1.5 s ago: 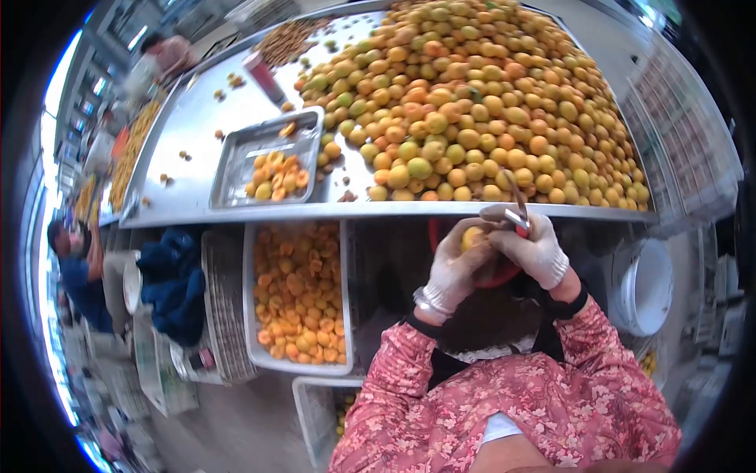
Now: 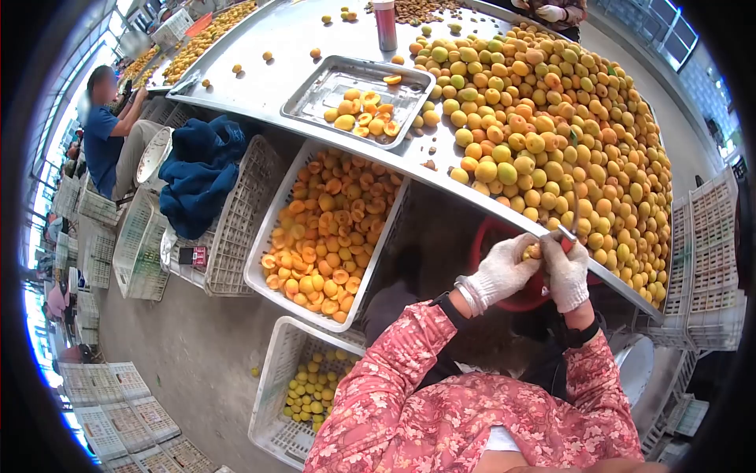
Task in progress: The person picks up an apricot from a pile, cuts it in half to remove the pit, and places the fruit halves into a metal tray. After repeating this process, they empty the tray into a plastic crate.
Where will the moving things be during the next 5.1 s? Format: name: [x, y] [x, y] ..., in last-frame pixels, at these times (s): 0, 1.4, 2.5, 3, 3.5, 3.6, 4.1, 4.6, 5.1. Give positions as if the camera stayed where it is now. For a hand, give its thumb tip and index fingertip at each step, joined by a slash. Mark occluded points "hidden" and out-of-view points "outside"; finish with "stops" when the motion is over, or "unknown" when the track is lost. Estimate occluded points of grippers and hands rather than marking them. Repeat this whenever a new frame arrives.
red-handled curved knife: [565, 235] [606, 273] [528, 333] [513, 350] [509, 344] [509, 340] [534, 322] [534, 301] [542, 292]
rectangular metal tray: [358, 101] [358, 101] [369, 125] [259, 197] [245, 179] [240, 165] [356, 102] [352, 95] [354, 94]
yellow apricot: [533, 251] [380, 122] hidden hidden hidden hidden hidden hidden hidden
left hand: [537, 260]/[544, 246] [402, 149]/[390, 132] [370, 201]/[359, 184] [214, 264]/[215, 250] [189, 248]/[200, 232] [191, 234]/[197, 216] [362, 171]/[359, 171] [369, 131]/[364, 125] [391, 221]/[389, 202]
right hand: [543, 243]/[540, 245] [588, 289]/[588, 284] [525, 347]/[535, 331] [512, 364]/[521, 350] [508, 356]/[517, 343] [508, 352]/[517, 340] [525, 338]/[536, 323] [527, 317]/[536, 303] [530, 311]/[533, 302]

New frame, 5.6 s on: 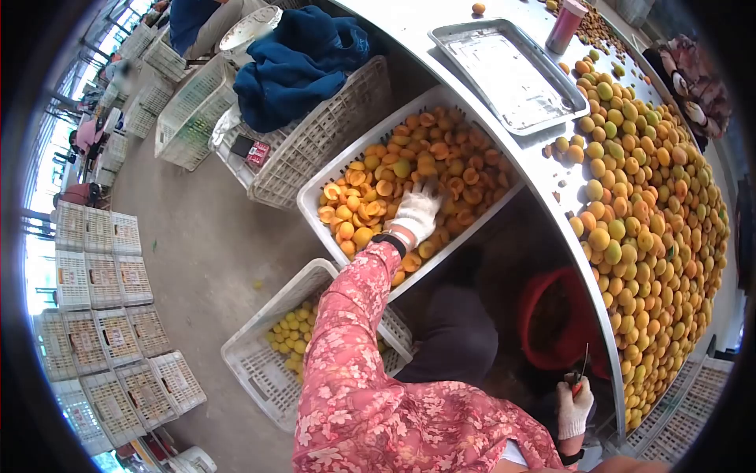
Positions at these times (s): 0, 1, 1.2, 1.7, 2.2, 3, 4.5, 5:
red-handled curved knife: [581, 376] [606, 430] hidden [690, 340] [661, 238] [658, 230] [614, 326] [607, 320]
orange apricot: hidden hidden hidden hidden [654, 240] [656, 235] [604, 320] [616, 296]
left hand: [435, 213]/[445, 191] [379, 310]/[378, 296] [484, 353]/[503, 330] [645, 288]/[648, 283] [624, 291]/[628, 278] [619, 305]/[622, 294] [615, 318]/[610, 315] [617, 283]/[625, 280]
right hand: [561, 386]/[567, 381] [595, 441]/[607, 428] unknown

